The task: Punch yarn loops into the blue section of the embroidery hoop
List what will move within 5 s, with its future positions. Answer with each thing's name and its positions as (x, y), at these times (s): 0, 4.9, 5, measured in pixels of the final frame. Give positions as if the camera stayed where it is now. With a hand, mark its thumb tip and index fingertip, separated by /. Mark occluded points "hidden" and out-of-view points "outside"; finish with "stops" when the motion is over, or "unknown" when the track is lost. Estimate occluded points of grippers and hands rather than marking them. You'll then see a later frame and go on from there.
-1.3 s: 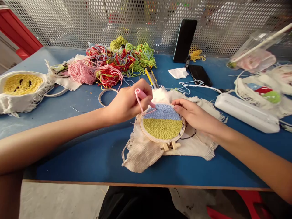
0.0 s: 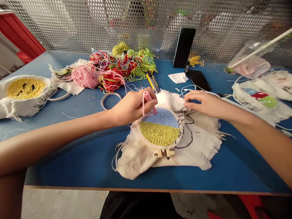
pink punch needle: (151, 102) (154, 113) (154, 113)
embroidery hoop with blue and green stitched cloth: (160, 127) (166, 125) (166, 126)
left hand: (156, 102)/(154, 106) (156, 117)/(161, 116) (156, 117)/(161, 116)

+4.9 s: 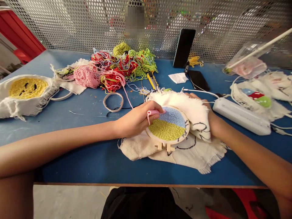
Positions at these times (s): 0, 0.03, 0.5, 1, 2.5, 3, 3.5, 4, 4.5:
pink punch needle: (156, 113) (156, 112) (157, 113) (156, 114) (150, 110) (150, 110) (146, 97) (139, 94) (135, 94)
embroidery hoop with blue and green stitched cloth: (167, 124) (167, 124) (168, 125) (167, 125) (165, 125) (165, 125) (163, 117) (157, 110) (157, 112)
left hand: (158, 116)/(162, 115) (158, 117)/(162, 115) (158, 117)/(163, 116) (159, 118)/(163, 116) (108, 116)/(107, 117) (125, 123)/(119, 126) (152, 101)/(158, 101) (147, 94)/(147, 95) (140, 91)/(141, 93)

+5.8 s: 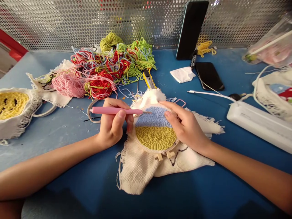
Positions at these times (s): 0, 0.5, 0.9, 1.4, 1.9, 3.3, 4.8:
pink punch needle: (118, 111) (128, 120) (133, 121) (139, 117) (120, 115) (135, 117) (133, 116)
left hand: (124, 110)/(126, 109) (139, 123)/(147, 115) (147, 122)/(151, 118) (152, 119)/(155, 117) (131, 115)/(138, 113) (149, 119)/(153, 118) (148, 120)/(152, 121)
right hand: (167, 114)/(160, 103) (167, 118)/(166, 109) (167, 118)/(166, 110) (168, 118)/(166, 110) (168, 115)/(166, 111) (169, 119)/(166, 112) (169, 119)/(164, 112)

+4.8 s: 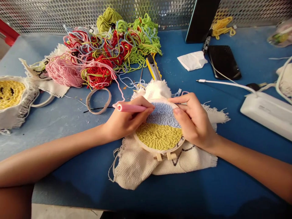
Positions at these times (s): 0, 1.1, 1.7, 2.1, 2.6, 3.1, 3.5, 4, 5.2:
pink punch needle: (134, 108) hidden (136, 122) (116, 109) (111, 110) (123, 114) (125, 98) (118, 107) (122, 97)
embroidery hoop with blue and green stitched cloth: (160, 126) (160, 125) (162, 126) (159, 125) (158, 125) (159, 126) (158, 128) (157, 129) (157, 132)
right hand: (174, 111)/(169, 103) (173, 109)/(169, 104) (174, 113)/(170, 102) (172, 109)/(167, 103) (172, 110)/(167, 103) (173, 113)/(168, 104) (173, 114)/(167, 106) (171, 111)/(165, 105) (173, 118)/(170, 113)

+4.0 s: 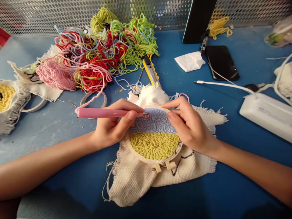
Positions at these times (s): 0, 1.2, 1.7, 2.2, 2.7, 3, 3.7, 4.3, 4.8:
pink punch needle: (111, 113) (116, 102) (115, 113) (110, 109) (125, 123) (127, 118) (113, 112) (110, 110) (108, 115)
embroidery hoop with blue and green stitched cloth: (154, 134) (154, 137) (155, 130) (156, 125) stops
left hand: (135, 113)/(145, 112) (142, 114)/(146, 117) (141, 115)/(146, 111) (134, 113)/(136, 108) (148, 121)/(150, 118) (148, 116)/(151, 113) (131, 115)/(134, 110) (128, 112)/(134, 107) (128, 116)/(134, 109)
right hand: (169, 115)/(163, 109) (170, 122)/(168, 117) (170, 114)/(168, 108) (171, 109)/(162, 98) (173, 116)/(168, 107) (171, 113)/(166, 100) (170, 112)/(160, 98) stops

